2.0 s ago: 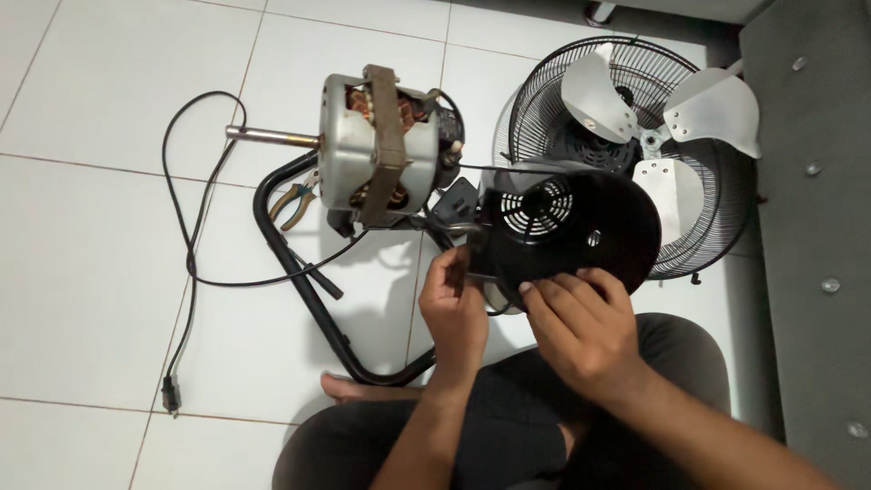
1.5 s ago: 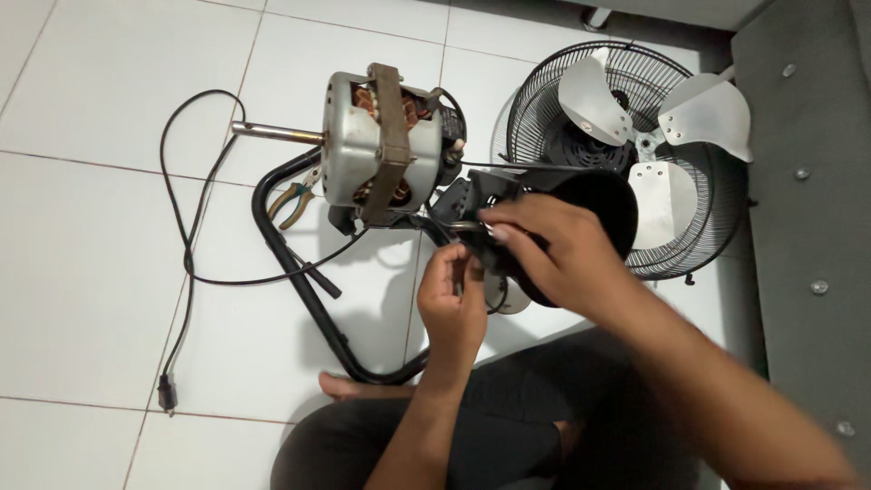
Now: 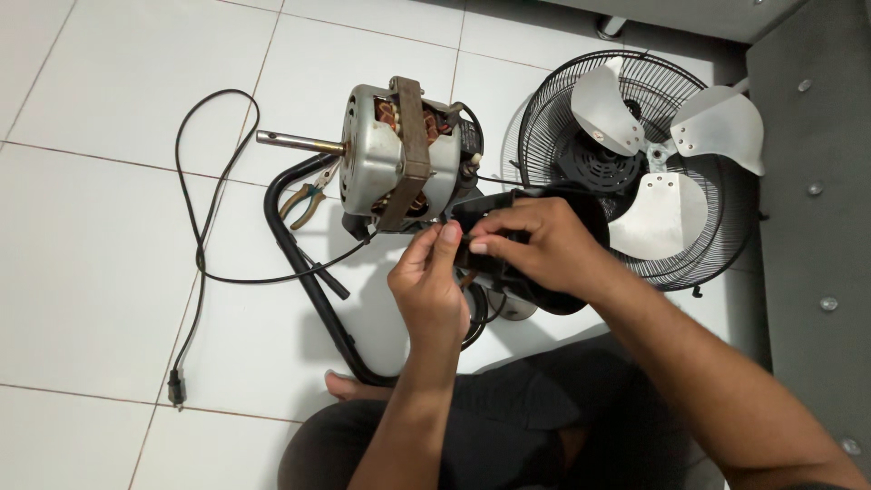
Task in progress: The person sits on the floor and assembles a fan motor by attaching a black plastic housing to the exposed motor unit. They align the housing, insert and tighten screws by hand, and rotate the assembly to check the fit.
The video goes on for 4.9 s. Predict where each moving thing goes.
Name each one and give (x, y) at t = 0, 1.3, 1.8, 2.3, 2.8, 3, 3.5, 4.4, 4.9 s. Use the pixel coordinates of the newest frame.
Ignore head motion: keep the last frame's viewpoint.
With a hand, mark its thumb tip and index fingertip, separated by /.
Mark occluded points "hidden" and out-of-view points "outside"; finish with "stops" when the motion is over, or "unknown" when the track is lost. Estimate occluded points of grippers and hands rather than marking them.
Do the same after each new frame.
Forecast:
black plastic motor housing: (538, 245) (461, 256) (530, 213) (547, 216) (541, 219) (542, 218) (546, 203) (547, 216) (547, 213)
black wire with yellow taped splice: (467, 278) (436, 284) (476, 275) (479, 274) (477, 278) (475, 279) (480, 274) (480, 279) (480, 284)
left hand: (448, 230)/(454, 223) (441, 293)/(424, 269) (482, 294)/(470, 267) (498, 284)/(470, 269) (480, 277)/(466, 275) (478, 278)/(467, 280) (472, 286)/(483, 267) (468, 269)/(476, 274) (469, 279)/(467, 288)
right hand: (477, 248)/(477, 232) (511, 285)/(506, 256) (544, 276)/(531, 251) (547, 284)/(527, 258) (540, 291)/(521, 262) (539, 291)/(518, 262) (547, 271)/(531, 251) (518, 281)/(519, 259) (521, 275)/(521, 263)

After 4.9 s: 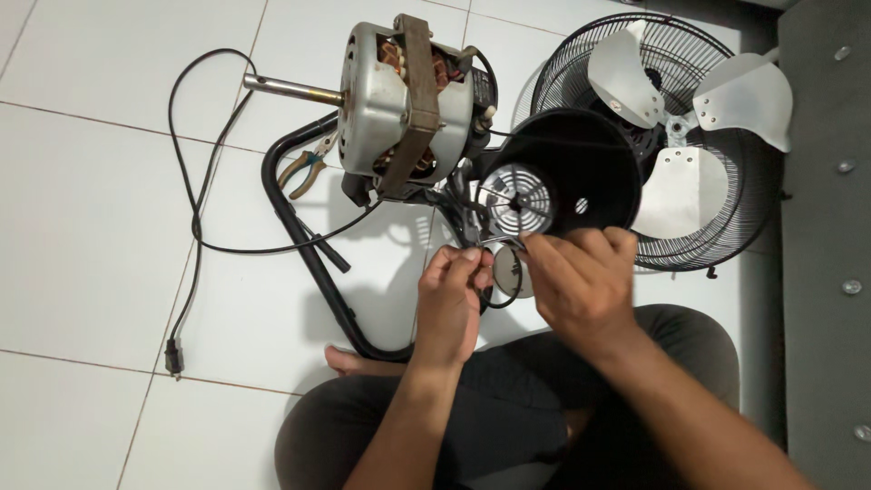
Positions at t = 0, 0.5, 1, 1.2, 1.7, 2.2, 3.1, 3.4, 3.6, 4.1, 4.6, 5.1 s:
black plastic motor housing: (558, 180) (562, 194) (554, 186) (557, 194) (563, 197) (541, 191) (557, 186) (515, 202) (558, 178) (505, 200) (509, 191) (462, 211)
black wire with yellow taped splice: (483, 257) (481, 265) (481, 265) (478, 284) (486, 280) (482, 248) (481, 247) (478, 243) (479, 258) (474, 252) (476, 251) (476, 244)
left hand: (471, 252)/(470, 261) (474, 242)/(478, 227) (472, 245)/(477, 235) (459, 252)/(467, 238) (462, 252)/(473, 251) (471, 246)/(472, 239) (470, 255)/(471, 245) (465, 252)/(466, 245) (465, 256)/(466, 249) (465, 257)/(464, 256) (464, 258)/(465, 255) (474, 264)/(472, 249)
right hand: (527, 247)/(527, 234) (516, 256)/(512, 238) (519, 252)/(515, 236) (524, 266)/(512, 245) (534, 258)/(532, 239) (529, 254)/(541, 236) (528, 253)/(532, 239) (521, 246)/(538, 227) (531, 248)/(529, 236) (515, 250)/(529, 232) (521, 251)/(532, 236) (535, 255)/(549, 248)

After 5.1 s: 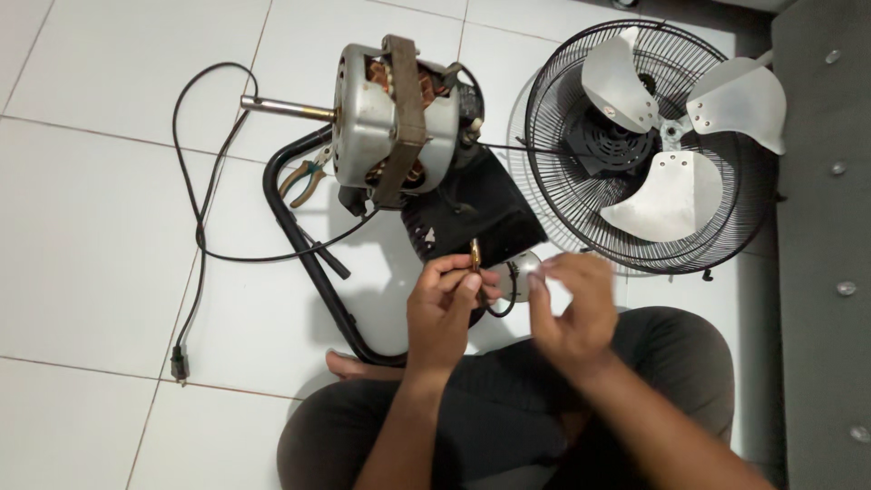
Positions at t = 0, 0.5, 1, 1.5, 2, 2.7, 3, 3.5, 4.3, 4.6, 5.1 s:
black plastic motor housing: (474, 211) (474, 211) (474, 211) (474, 211) (474, 211) (474, 211) (474, 211) (474, 211) (555, 204) (517, 199) (539, 181)
black wire with yellow taped splice: (475, 256) (484, 253) (487, 261) (484, 257) (484, 254) (482, 257) (480, 254) (471, 253) (485, 260) (464, 258) (454, 258)
left hand: (473, 275)/(471, 260) (487, 274)/(485, 265) (488, 278)/(497, 272) (488, 276)/(491, 263) (484, 275)/(478, 256) (482, 276)/(473, 259) (478, 266)/(470, 257) (482, 264)/(465, 254) (476, 254)/(479, 254) (474, 251)/(459, 256) (463, 247)/(456, 240)
right hand: (531, 268)/(544, 262) (495, 241)/(486, 250) (492, 244)/(486, 250) (495, 238)/(492, 260) (491, 248)/(486, 254) (488, 258)/(481, 260) (493, 254)/(482, 256) (554, 216)/(546, 210) (576, 230)/(546, 192) (582, 205)/(544, 189) (589, 245)/(575, 150)

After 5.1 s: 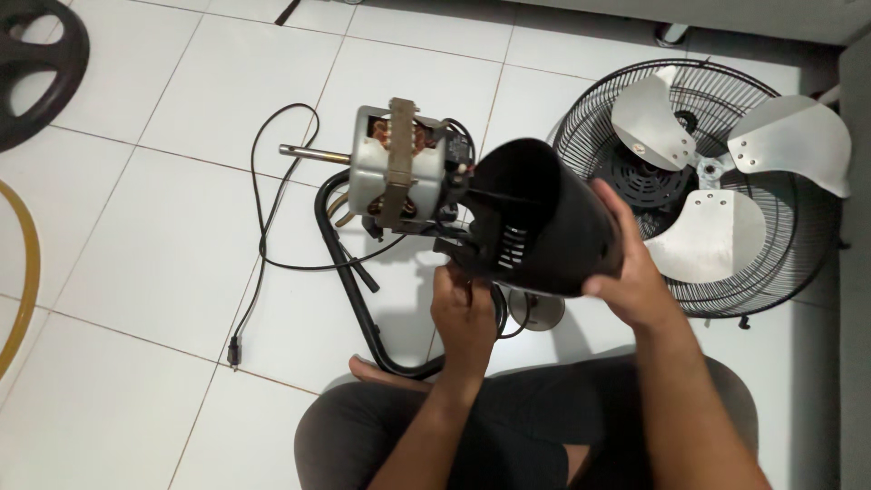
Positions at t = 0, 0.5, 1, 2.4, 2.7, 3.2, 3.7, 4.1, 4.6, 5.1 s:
black plastic motor housing: (539, 220) (546, 235) (526, 257) (516, 185) (528, 189) (549, 213) (551, 229) (528, 223) (525, 223) (510, 213)
black wire with yellow taped splice: (474, 283) (470, 284) hidden (485, 270) (466, 290) stops
left hand: (481, 273)/(476, 266) (481, 267)/(469, 260) (478, 277)/(458, 252) (498, 271)/(479, 266) (446, 268)/(425, 258) (484, 221)/(488, 197) (508, 217)/(523, 203) (445, 177)/(482, 190) (505, 227)/(508, 192) (502, 228)/(497, 212)
right hand: (590, 284)/(595, 187) (573, 317)/(614, 205) (524, 336)/(616, 250) (558, 227)/(582, 119) (567, 251)/(604, 137) (574, 282)/(618, 181) (566, 306)/(637, 194) (548, 304)/(623, 191) (560, 258)/(573, 226) (561, 246)/(566, 233)

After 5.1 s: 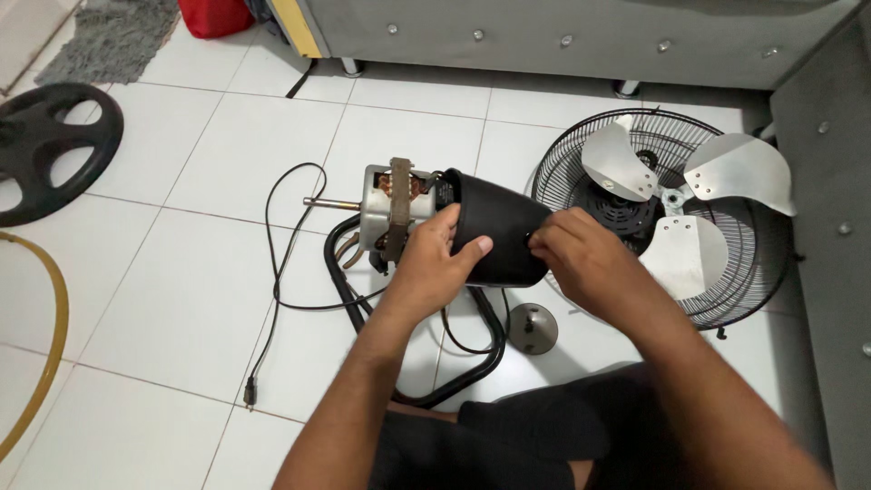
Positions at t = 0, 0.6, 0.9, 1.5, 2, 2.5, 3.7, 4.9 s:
black plastic motor housing: (493, 231) (490, 230) (482, 218) (485, 209) (496, 213) (496, 221) (515, 201) (528, 222)
black wire with yellow taped splice: (444, 314) (444, 314) (444, 314) (457, 291) (461, 290) (455, 298) (466, 282) (463, 287)
thin black pull cord: (531, 238) (539, 209) (532, 209) (533, 197) (545, 192) hidden hidden hidden
left hand: (487, 243)/(482, 231) (477, 219)/(434, 192) (421, 269)/(397, 250) (459, 270)/(463, 240) (468, 271)/(471, 251) (459, 272)/(465, 253) (482, 273)/(479, 273) (473, 279)/(469, 279)
right hand: (535, 253)/(538, 242) (559, 209)/(561, 208) (549, 208)/(545, 205) (567, 182)/(566, 181) (565, 179)/(563, 176) (542, 234)/(557, 190) (531, 254)/(577, 162) (516, 293)/(597, 197)

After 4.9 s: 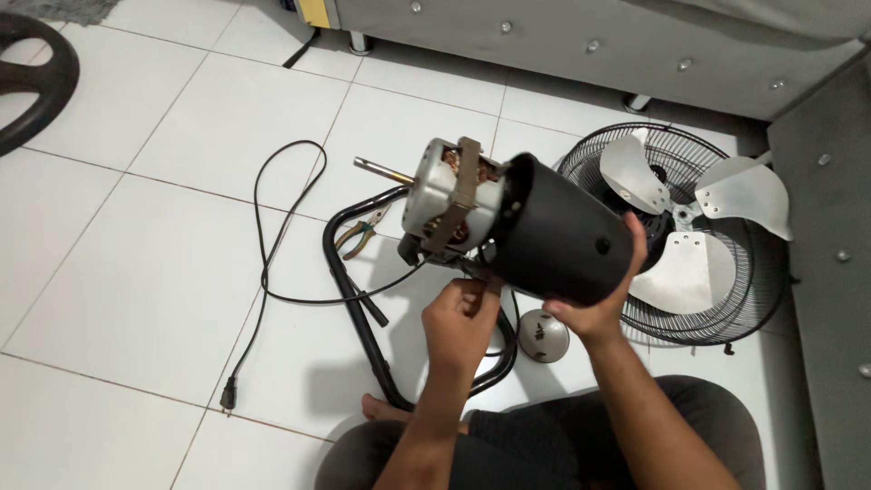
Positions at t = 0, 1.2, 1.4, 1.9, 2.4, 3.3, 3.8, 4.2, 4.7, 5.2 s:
black plastic motor housing: (562, 234) (568, 217) (569, 220) (563, 233) (559, 220) (564, 225) (554, 215) (555, 216) (547, 205) (537, 203)
black wire with yellow taped splice: (480, 295) (505, 308) (505, 308) (490, 300) (475, 292) (474, 289) (486, 282) (490, 290) stops
left hand: (492, 288)/(486, 288) (502, 279)/(495, 264) (500, 276)/(483, 253) (482, 280)/(486, 251) (494, 282)/(449, 255) (492, 278)/(490, 267) (498, 278)/(489, 278) (499, 283)/(492, 274) (498, 284)/(480, 276) (440, 254)/(399, 215)
right hand: (547, 306)/(631, 215) (592, 279)/(612, 188) (591, 286)/(617, 194) (554, 309)/(634, 223) (549, 295)/(630, 209) (545, 301)/(641, 226) (544, 287)/(620, 196) (550, 295)/(622, 187) (555, 270)/(609, 166) (560, 249)/(583, 157)

